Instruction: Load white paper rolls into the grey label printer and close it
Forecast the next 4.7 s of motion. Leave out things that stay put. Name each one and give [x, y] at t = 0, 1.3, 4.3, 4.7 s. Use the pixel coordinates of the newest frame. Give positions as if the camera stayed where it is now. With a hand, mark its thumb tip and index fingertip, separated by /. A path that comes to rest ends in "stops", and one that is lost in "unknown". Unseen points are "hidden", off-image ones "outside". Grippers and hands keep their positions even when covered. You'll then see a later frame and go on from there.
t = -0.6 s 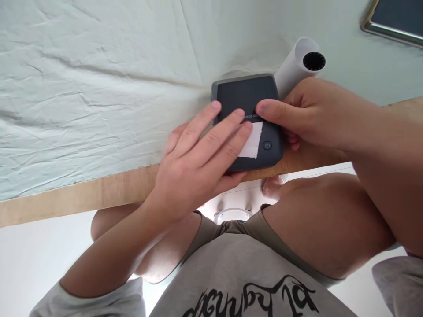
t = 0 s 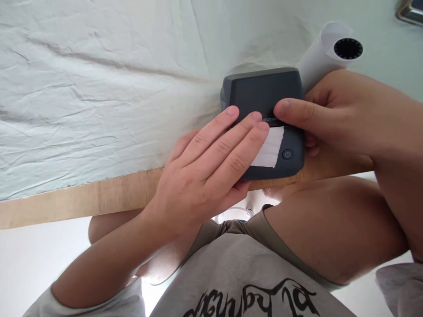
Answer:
thick white paper roll: [268, 146] [253, 146] hidden [360, 77]
left hand: [246, 175]/[280, 132] [248, 176]/[232, 118] [255, 181]/[235, 111] [252, 180]/[234, 111]

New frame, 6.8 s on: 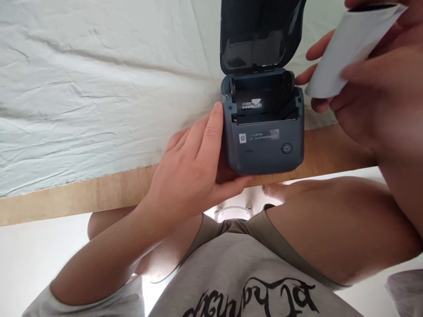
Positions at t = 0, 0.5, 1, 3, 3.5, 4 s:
thin white paper roll with wide black core: [350, 49] [306, 69] [269, 86] [251, 110] [263, 120] [266, 139]
left hand: [253, 177]/[232, 106] [257, 177]/[237, 105] [248, 176]/[236, 102] [246, 169]/[252, 116] [240, 168]/[258, 145] [237, 170]/[257, 150]

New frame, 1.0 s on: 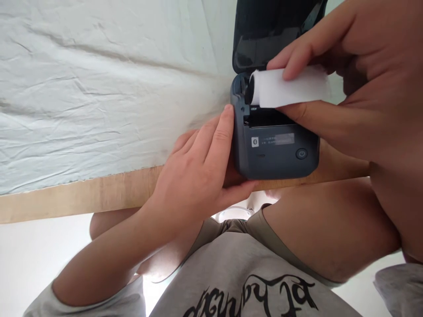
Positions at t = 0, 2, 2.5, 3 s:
thin white paper roll with wide black core: [288, 87] [271, 112] [278, 122] [281, 143]
left hand: [256, 179]/[248, 103] [255, 172]/[265, 118] [249, 171]/[269, 149] [245, 173]/[267, 153]
right hand: [286, 95]/[272, 82] [274, 122]/[276, 133] unknown

